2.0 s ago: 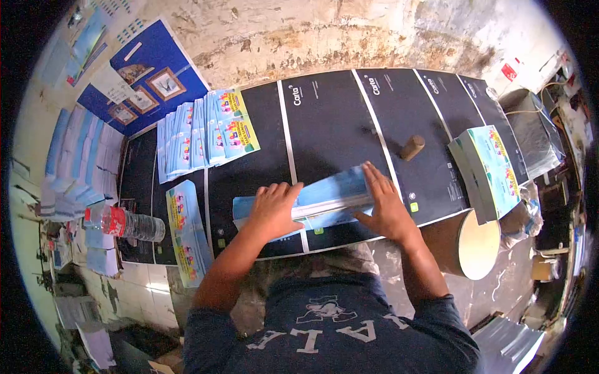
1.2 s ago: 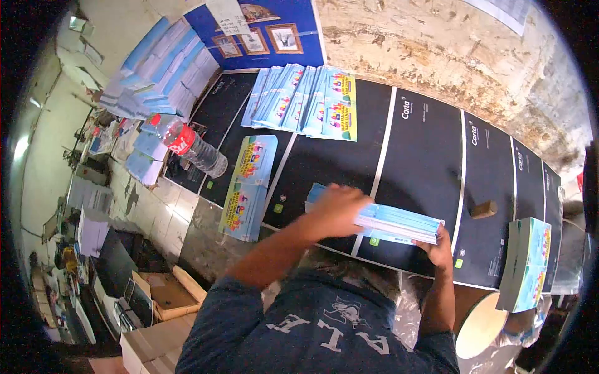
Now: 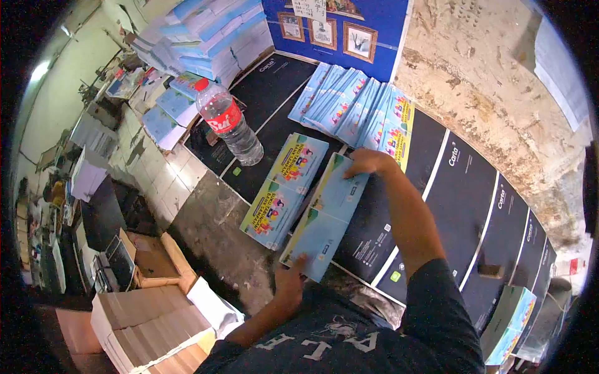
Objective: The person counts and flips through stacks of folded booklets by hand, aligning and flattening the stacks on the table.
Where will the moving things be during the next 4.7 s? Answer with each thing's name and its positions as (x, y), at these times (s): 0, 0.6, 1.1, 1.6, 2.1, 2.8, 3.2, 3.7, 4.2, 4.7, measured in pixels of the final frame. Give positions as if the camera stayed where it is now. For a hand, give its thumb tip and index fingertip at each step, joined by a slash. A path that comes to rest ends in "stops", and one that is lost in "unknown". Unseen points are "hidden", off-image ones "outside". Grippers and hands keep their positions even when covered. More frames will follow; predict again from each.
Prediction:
stack of blue folded booklets: (326, 217) (340, 202) stops
thick stack of blue folded booklets: (354, 110) (354, 110) (351, 117) (356, 116) (390, 137) (423, 241) (424, 241) (423, 251) (423, 257) (423, 257)
left hand: (304, 256)/(295, 252) (285, 257)/(297, 254) (315, 86)/(298, 94) (358, 95)/(348, 104) (411, 132)/(405, 124) (416, 274)/(462, 236) (421, 277)/(456, 233) (419, 277)/(454, 242) (415, 276)/(453, 245) (415, 282)/(451, 244)
right hand: (345, 179)/(350, 167) (386, 161)/(397, 145) (394, 138)/(416, 128) (388, 120)/(404, 116) (403, 150)/(415, 138) (410, 273)/(429, 264) (463, 284)/(479, 266) (428, 290)/(465, 245) (441, 297)/(463, 261) (421, 295)/(447, 263)

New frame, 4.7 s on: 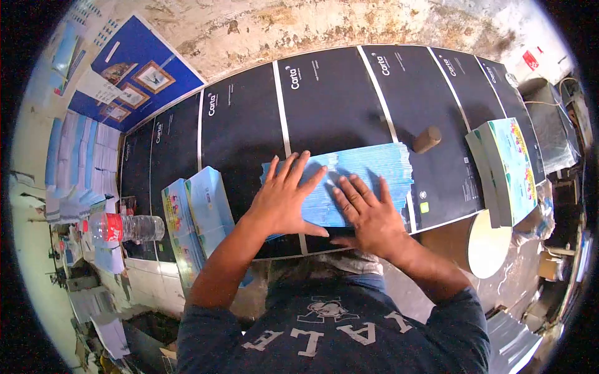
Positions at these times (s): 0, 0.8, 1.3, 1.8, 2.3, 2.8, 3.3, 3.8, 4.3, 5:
thick stack of blue folded booklets: (337, 189) (332, 195) (339, 194) (347, 190) (345, 196) (353, 196) (346, 195) (338, 190) (326, 196) (323, 198)
left hand: (321, 231)/(322, 168) (284, 223)/(287, 176) (283, 230)/(249, 177) (285, 215)/(275, 152) (280, 217)/(269, 178) (298, 229)/(282, 180) (289, 227)/(265, 176) (283, 204)/(272, 162) (330, 163)/(326, 123) (315, 217)/(322, 168)
right hand: (344, 235)/(335, 189) (355, 217)/(356, 176) (364, 226)/(363, 169) (374, 223)/(365, 167) (392, 221)/(386, 164) (403, 226)/(429, 168) (398, 232)/(426, 179) (386, 225)/(398, 183) (367, 234)/(385, 198) (366, 223)/(389, 163)

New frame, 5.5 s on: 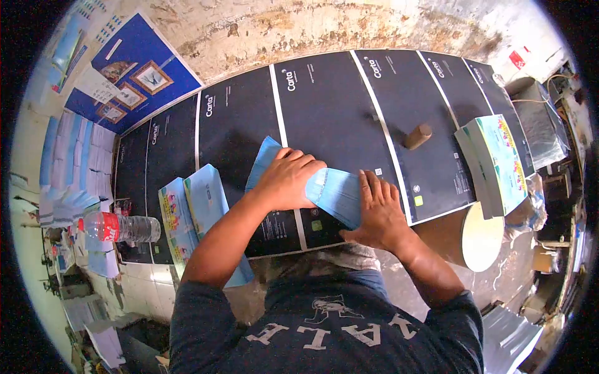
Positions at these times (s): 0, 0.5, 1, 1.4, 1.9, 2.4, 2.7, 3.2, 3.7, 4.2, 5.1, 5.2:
thick stack of blue folded booklets: (316, 187) (298, 196) (299, 204) stops
single blue illustrated booklet: hidden hidden hidden hidden hidden hidden hidden hidden (322, 165) (317, 166) (357, 120) (336, 135)
left hand: (318, 201)/(323, 168) (298, 220)/(303, 174) (287, 233)/(299, 185) (287, 236)/(297, 188) (289, 236)/(298, 188) (288, 231)/(298, 186) (287, 233)/(299, 185) (288, 233)/(298, 185) (287, 231)/(299, 182) stops
right hand: (347, 232)/(365, 170) (331, 250)/(346, 193) (337, 205)/(325, 189) (338, 202)/(324, 190) (337, 194)/(326, 183) (348, 178)/(340, 150) (335, 170)/(337, 163) (349, 153)/(351, 150) (346, 166)/(357, 140) (348, 176)/(350, 165) (370, 133)/(361, 135) (357, 139)/(347, 143)

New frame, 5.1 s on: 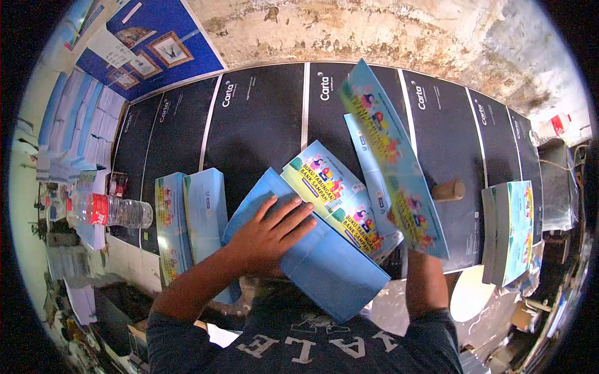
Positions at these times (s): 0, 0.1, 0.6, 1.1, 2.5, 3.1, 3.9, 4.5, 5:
single blue illustrated booklet: (393, 161) (366, 174) (281, 249) (344, 203) hidden hidden hidden hidden hidden
single blue folded booklet: (370, 173) (370, 173) (370, 173) (380, 162) hidden hidden hidden hidden hidden
right hand: (402, 180)/(392, 178) (388, 187)/(374, 185) (324, 317)/(324, 245) (369, 194)/(378, 177) (337, 245)/(341, 214) (340, 244)/(332, 217) (345, 239)/(333, 216) (340, 244)/(333, 215) (340, 242)/(333, 219)

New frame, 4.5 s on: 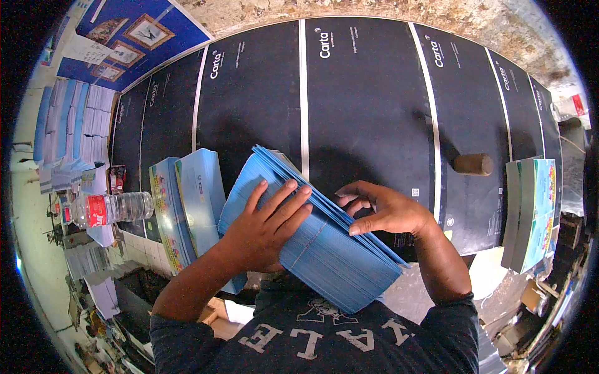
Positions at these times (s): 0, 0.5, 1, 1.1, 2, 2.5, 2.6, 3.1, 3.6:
right hand: (349, 232)/(341, 192) (348, 230)/(341, 197) (342, 239)/(344, 206) (343, 244)/(342, 205) (345, 233)/(343, 203) (343, 237)/(344, 206) (344, 236)/(345, 205) (342, 237)/(345, 207) (345, 230)/(340, 202)

